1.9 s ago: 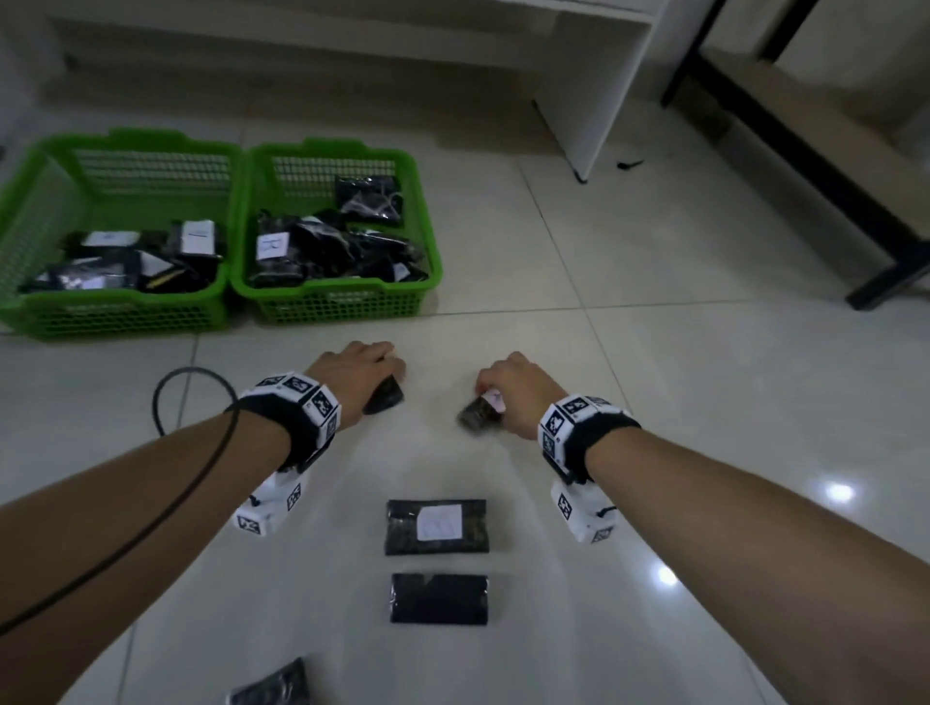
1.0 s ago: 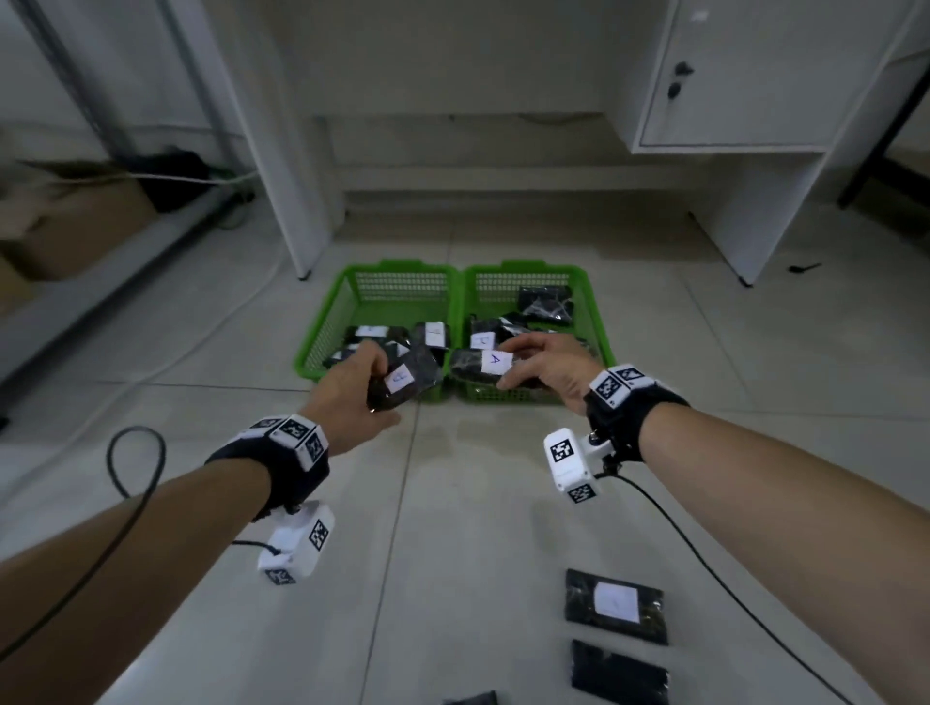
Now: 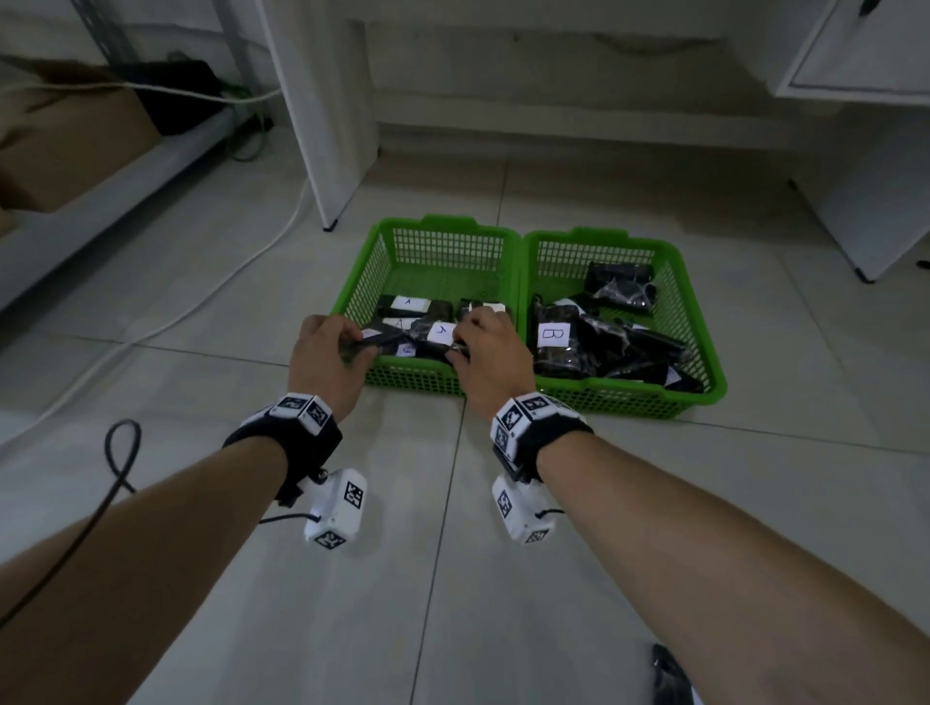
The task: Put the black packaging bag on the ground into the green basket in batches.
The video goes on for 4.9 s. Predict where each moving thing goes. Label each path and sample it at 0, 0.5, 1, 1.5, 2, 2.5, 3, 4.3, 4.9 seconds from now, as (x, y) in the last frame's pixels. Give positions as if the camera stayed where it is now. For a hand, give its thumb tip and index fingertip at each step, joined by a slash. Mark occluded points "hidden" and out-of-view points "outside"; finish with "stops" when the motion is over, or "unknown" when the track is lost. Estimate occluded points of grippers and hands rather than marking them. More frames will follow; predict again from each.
black bag with red A label: hidden hidden outside outside outside (344, 487) (375, 312) (393, 313) (390, 316)
large black bag with blue A label: hidden hidden outside outside outside (472, 497) (491, 310) (436, 336) (441, 344)
left hand: (367, 352)/(357, 342) (364, 348)/(364, 324) (215, 657)/(238, 626) outside outside (346, 523)/(315, 475) (373, 319)/(362, 315) (409, 340)/(409, 328) (405, 337)/(421, 333)
right hand: (451, 351)/(460, 346) (430, 391)/(429, 372) (307, 640)/(288, 628) outside outside (486, 527)/(482, 459) (493, 314)/(523, 295) (457, 315)/(459, 326) (445, 305)/(465, 330)

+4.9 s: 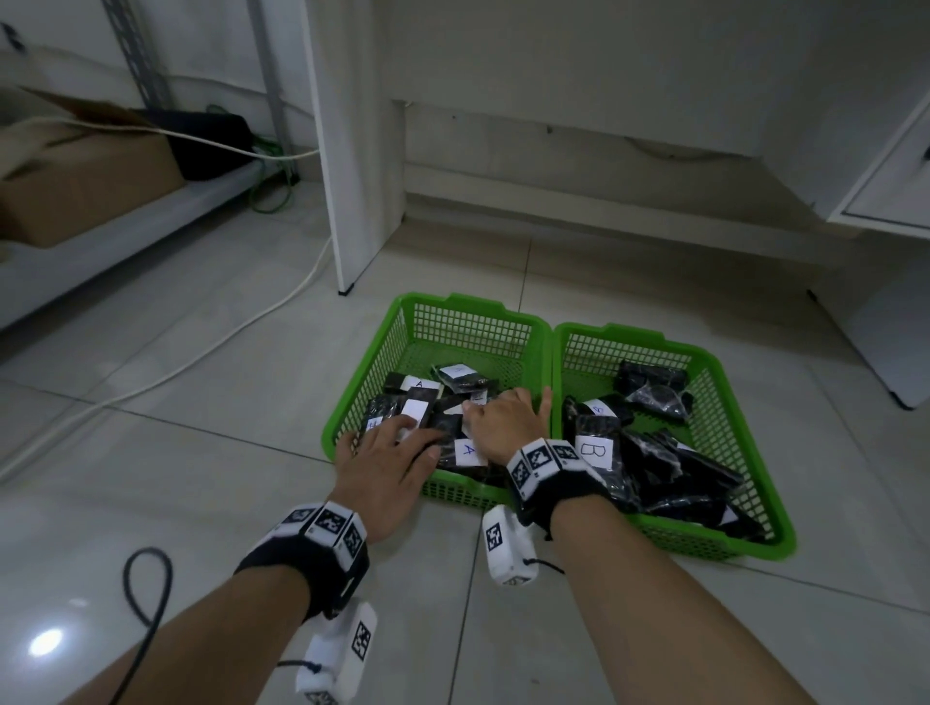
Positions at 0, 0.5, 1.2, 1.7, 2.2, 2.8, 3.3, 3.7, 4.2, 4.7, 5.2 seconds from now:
wide black bag with white label: outside outside outside outside outside outside (591, 673) (698, 437) (657, 454) (701, 476) (701, 476)
small square black bag: outside outside outside outside outside outside outside (493, 439) hidden hidden hidden
left hand: (430, 448)/(443, 435) (433, 443)/(435, 419) (522, 630)/(517, 596) outside outside outside outside/(462, 681) (499, 459)/(503, 431) (504, 452)/(465, 412) (589, 567)/(561, 520) outside
right hand: (471, 401)/(487, 428) (475, 409)/(481, 393) (601, 608)/(592, 583) outside outside outside outside/(585, 674) (706, 469)/(709, 444) (696, 467)/(683, 445) (701, 630)/(709, 569) outside

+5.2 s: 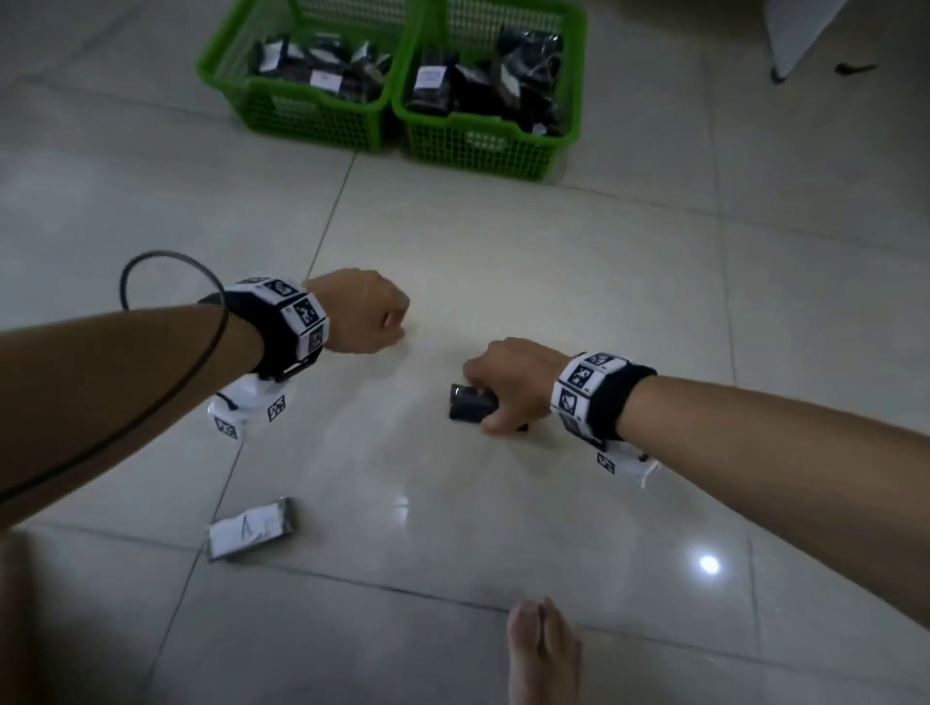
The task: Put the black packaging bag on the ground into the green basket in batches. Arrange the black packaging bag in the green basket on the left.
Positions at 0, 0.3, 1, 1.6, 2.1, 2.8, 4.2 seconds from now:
long flat black bag: (480, 406) (381, 344) (301, 211) (376, 36) (400, 40) (392, 63) (371, 60)
black bag with wide white A label: (248, 529) (247, 528) (215, 280) (218, 42) outside outside (301, 29)
left hand: (401, 348)/(381, 342) (273, 567)/(265, 496) (204, 275)/(205, 260) (212, 16)/outside outside (293, 9)/outside (297, 61)/(297, 58)
right hand: (482, 421)/(484, 392) (386, 358)/(376, 347) (329, 230)/(307, 197) (395, 37)/outside (422, 18)/outside (394, 13)/outside (318, 75)/(340, 67)

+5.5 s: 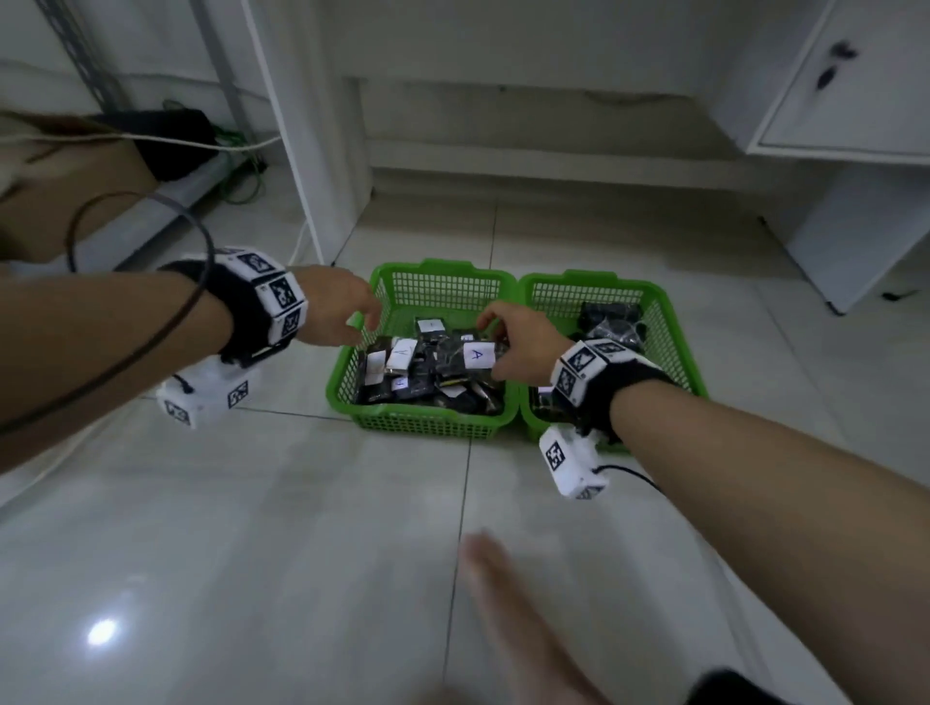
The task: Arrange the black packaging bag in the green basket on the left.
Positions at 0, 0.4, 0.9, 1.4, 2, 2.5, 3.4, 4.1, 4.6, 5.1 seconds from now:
large black bag with blue A label: (472, 355) (496, 354) (450, 349) (445, 352) (419, 342) (414, 334) (427, 326) (415, 322) (439, 339) (397, 315)
small square black bag: hidden hidden hidden hidden (443, 370) (445, 373) (446, 363) (501, 303) (487, 326) (451, 352)
left hand: (370, 335)/(378, 325) (280, 329)/(290, 323) (361, 319)/(357, 325) (432, 374)/(439, 343) (419, 360)/(399, 350) (419, 351)/(394, 341) (426, 340)/(404, 327) (410, 336)/(398, 323) (428, 353)/(415, 341) (399, 329)/(381, 321)
right hand: (495, 373)/(483, 341) (515, 330)/(493, 335) (467, 355)/(474, 333) (460, 355)/(466, 325) (438, 391)/(446, 344) (429, 387)/(440, 353) (436, 370)/(446, 348) (499, 318)/(484, 276) (497, 339)/(489, 306) (449, 342)/(451, 349)

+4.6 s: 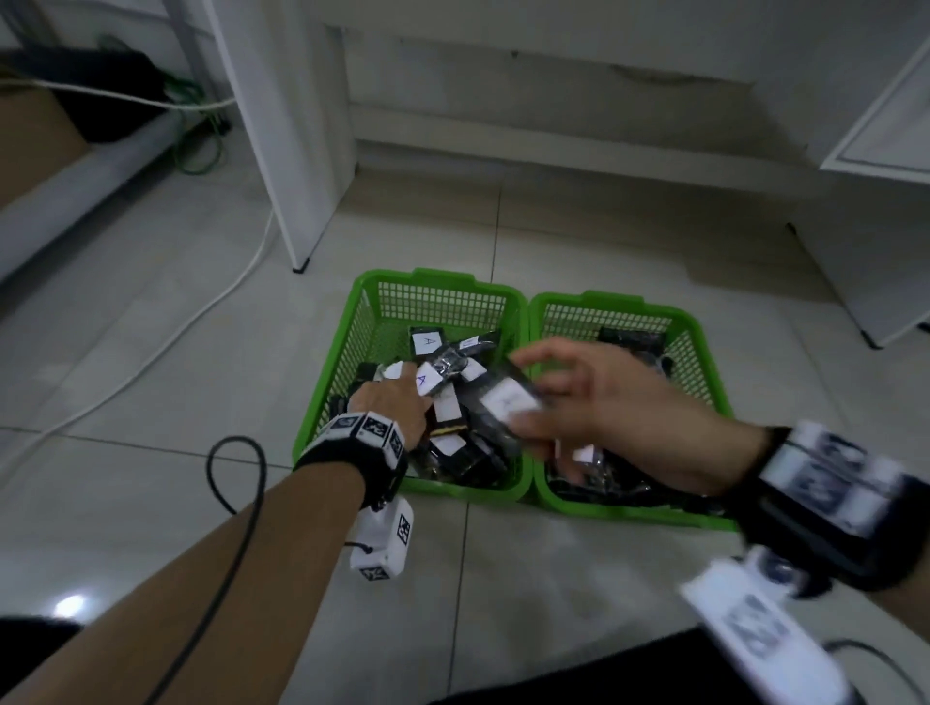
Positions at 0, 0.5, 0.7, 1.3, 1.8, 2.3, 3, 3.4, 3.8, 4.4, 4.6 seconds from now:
large black bag with blue A label: (434, 372) (381, 341) (394, 326) (359, 302) (360, 301) (384, 322) (398, 373) (405, 359) (400, 372) (418, 342) (406, 340)
long flat black bag: (474, 345) (474, 345) hidden hidden hidden (460, 340) (446, 394) (447, 385) (462, 358) (459, 414) (459, 414)
small square black bag: (506, 403) (449, 392) (449, 407) (449, 407) (449, 407) (449, 407) hidden hidden hidden hidden hidden
black bag with black A label: (426, 343) (426, 343) (428, 344) (393, 312) stops
left hand: (421, 396)/(406, 375) (385, 367)/(364, 352) (388, 347)/(367, 334) (359, 324)/(340, 319) (361, 324)/(343, 319) (381, 344)/(364, 332) (385, 400)/(374, 370) (399, 383)/(386, 355) (404, 392)/(382, 371) (413, 370)/(403, 337) (402, 361)/(390, 336)
right hand: (524, 437)/(511, 379) (448, 386)/(450, 393) (440, 355)/(455, 363) (395, 325)/(409, 318) (440, 340)/(447, 328) (459, 385)/(477, 356) (443, 436)/(458, 393) (484, 400)/(471, 383) (468, 386)/(483, 364) (460, 366)/(459, 331) (460, 355)/(453, 311)

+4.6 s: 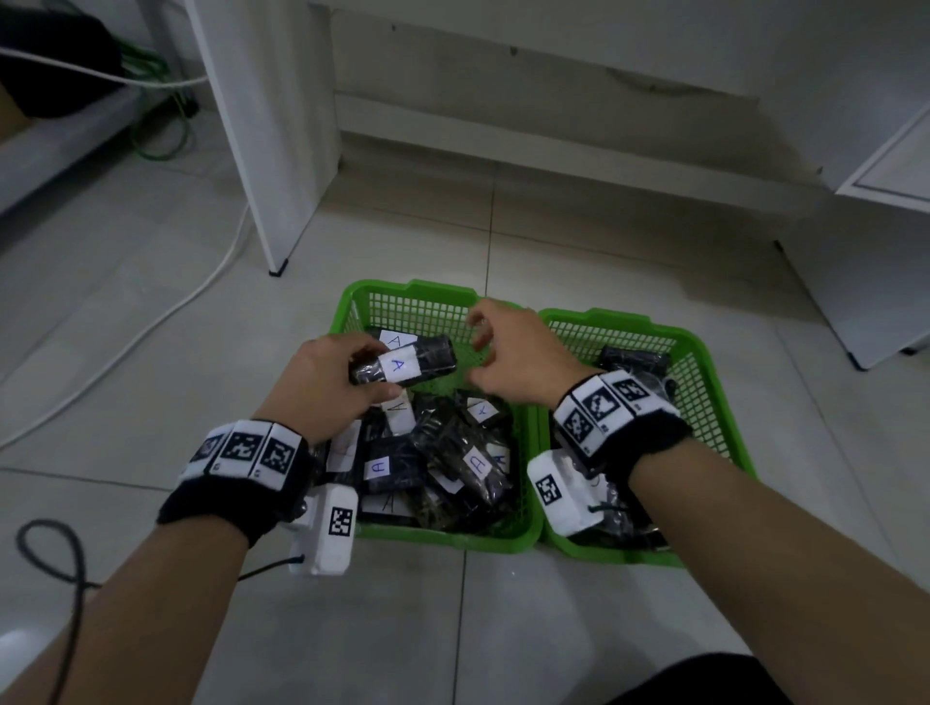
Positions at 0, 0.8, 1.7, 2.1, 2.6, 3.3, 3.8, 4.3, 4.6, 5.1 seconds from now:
black bag with red A label: (343, 448) (343, 448) (343, 448) (343, 448) (343, 448) (350, 449) (356, 450) (461, 341) (486, 349) (456, 338)
large black bag with blue A label: (404, 362) (353, 379) (388, 389) (388, 389) (387, 389) (351, 363) (329, 368) (374, 451) (360, 457) (340, 465)
black bag with wide white A label: (398, 413) (397, 406) (470, 353) (454, 348) hidden hidden (454, 346) (454, 346) (454, 346) hidden
left hand: (399, 386)/(386, 357) (370, 383)/(324, 379) (378, 409)/(358, 379) (376, 392)/(354, 381) (344, 375)/(339, 376) (340, 344)/(330, 323) (325, 339)/(314, 311) (404, 422)/(413, 412) (400, 340)/(408, 333) (425, 355)/(429, 313)
right hand: (464, 381)/(457, 330) (395, 397)/(433, 405) (488, 344)/(489, 343) (467, 350)/(464, 347) (378, 377)/(422, 376) (371, 371)/(375, 367) (376, 411)/(386, 413) (501, 349)/(498, 333) (503, 347)/(507, 345) (482, 334)/(485, 338)

